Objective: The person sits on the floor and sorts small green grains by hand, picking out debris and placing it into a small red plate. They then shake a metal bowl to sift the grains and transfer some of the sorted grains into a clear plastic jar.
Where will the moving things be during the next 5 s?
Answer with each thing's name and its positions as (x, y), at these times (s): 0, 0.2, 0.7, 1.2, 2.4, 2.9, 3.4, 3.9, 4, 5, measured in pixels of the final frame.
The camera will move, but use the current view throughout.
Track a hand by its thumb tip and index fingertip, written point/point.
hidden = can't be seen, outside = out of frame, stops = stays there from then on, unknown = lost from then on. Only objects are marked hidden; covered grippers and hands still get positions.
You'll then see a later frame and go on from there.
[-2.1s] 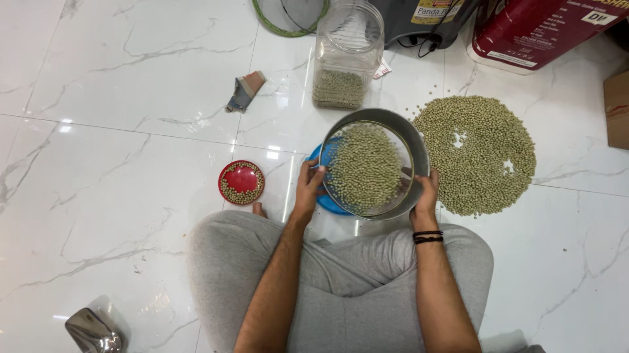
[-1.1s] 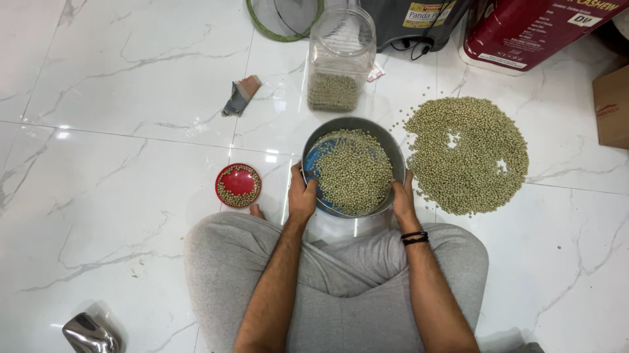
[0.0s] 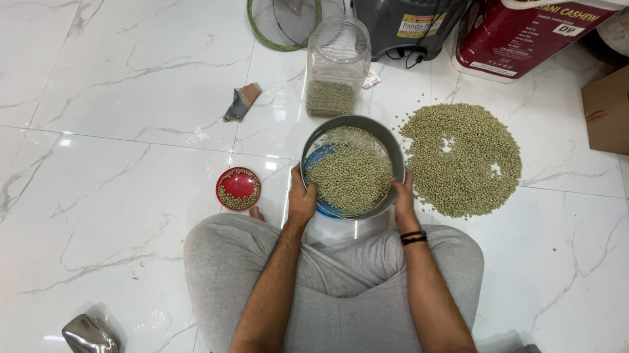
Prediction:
round metal sieve with green peas: (353, 168) (368, 169) (339, 167) (337, 167) (350, 168) (350, 169) (351, 166) (354, 159) stops
left hand: (313, 183)/(303, 164) (321, 176)/(316, 165) (280, 166)/(287, 163) (285, 164)/(288, 163) (310, 175)/(299, 166) (310, 180)/(301, 166) (308, 179)/(300, 164) (310, 180)/(298, 157) stops
right hand: (396, 182)/(400, 169) (415, 171)/(412, 170) (386, 181)/(388, 175) (383, 185)/(387, 177) (388, 183)/(393, 168) (390, 184)/(393, 165) (391, 182)/(395, 161) (394, 182)/(406, 160) stops

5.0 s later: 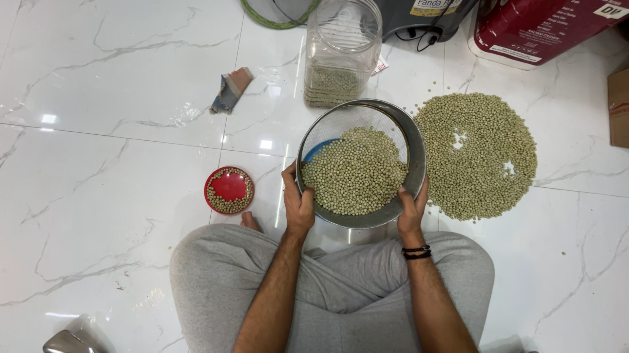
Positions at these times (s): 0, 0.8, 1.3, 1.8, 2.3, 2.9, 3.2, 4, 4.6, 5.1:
round metal sieve with green peas: (362, 164) (361, 166) (350, 169) (345, 167) (342, 162) (341, 160) (343, 161) (343, 161) (343, 168) (346, 171)
left hand: (310, 188)/(298, 162) (293, 170)/(302, 166) (303, 182)/(290, 163) (298, 185)/(287, 164) (295, 183)/(283, 162) (298, 186)/(280, 162) (300, 185)/(282, 163) (301, 186)/(282, 164) (299, 181)/(286, 163) (300, 185)/(288, 162)
right hand: (403, 190)/(418, 166) (406, 182)/(408, 168) (390, 191)/(401, 170) (337, 188)/(351, 159) (358, 203)/(335, 196) (406, 148)/(391, 141) (406, 149)/(391, 143) (404, 149)/(397, 143) (327, 207)/(309, 191) (357, 167)/(360, 137)

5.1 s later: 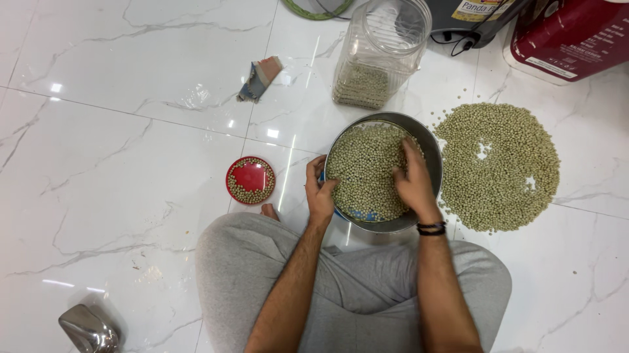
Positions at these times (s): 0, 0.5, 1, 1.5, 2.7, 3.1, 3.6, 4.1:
right hand: (395, 169)/(403, 138) (389, 205)/(367, 197) (433, 174)/(440, 161) (435, 175)/(437, 162) (349, 179)/(354, 148) (417, 202)/(394, 190) (443, 182)/(435, 169) (445, 178)/(440, 168)

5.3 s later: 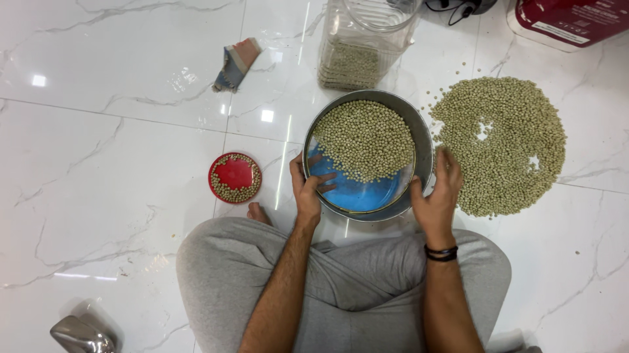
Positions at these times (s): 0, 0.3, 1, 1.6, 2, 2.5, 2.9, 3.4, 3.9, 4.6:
right hand: (420, 178)/(438, 152) (353, 193)/(359, 161) (361, 192)/(346, 162) (372, 193)/(362, 163) (394, 198)/(384, 180) (366, 213)/(339, 195) (365, 198)/(350, 169) (390, 182)/(383, 152) (375, 219)/(346, 195) (395, 213)/(367, 187)

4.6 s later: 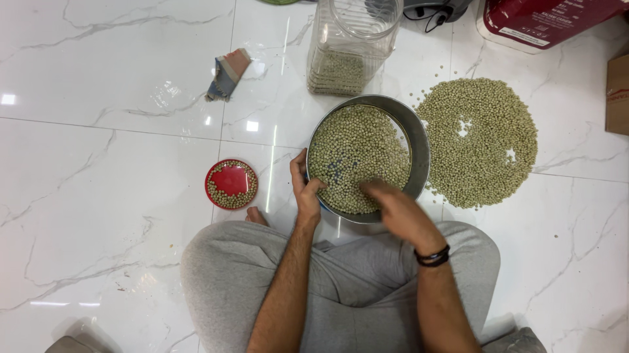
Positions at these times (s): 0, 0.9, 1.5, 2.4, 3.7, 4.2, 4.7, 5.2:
right hand: (391, 206)/(363, 182) (399, 185)/(378, 155) (391, 186)/(370, 152) (391, 175)/(369, 142) (388, 185)/(364, 159) (351, 199)/(322, 185) (391, 203)/(369, 173) (389, 175)/(373, 140)

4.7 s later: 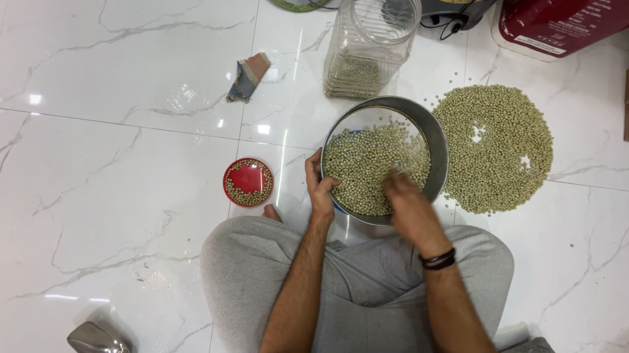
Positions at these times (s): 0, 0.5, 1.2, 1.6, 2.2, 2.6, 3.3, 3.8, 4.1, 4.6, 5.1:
round metal sieve with green peas: (384, 161) (386, 161) (383, 158) (383, 160) (383, 162) (404, 163) (397, 165) (396, 165) (392, 160) stops
left hand: (335, 181)/(324, 150) (335, 183)/(322, 150) (334, 181)/(320, 149) (334, 183)/(321, 151) (334, 180)/(324, 154) (339, 169)/(341, 160) (345, 173)/(336, 153) (342, 179)/(334, 155) (340, 178)/(331, 154) (339, 180)/(327, 152) (337, 180)/(325, 153)
right hand: (404, 206)/(382, 175) (402, 178)/(387, 143) (424, 188)/(415, 173) (446, 183)/(453, 166) (431, 191)/(438, 172) (454, 187)/(458, 171) (435, 206)/(452, 178) (434, 198)/(450, 174) (392, 206)/(387, 196) (404, 175)/(409, 142) (371, 202)/(342, 185)

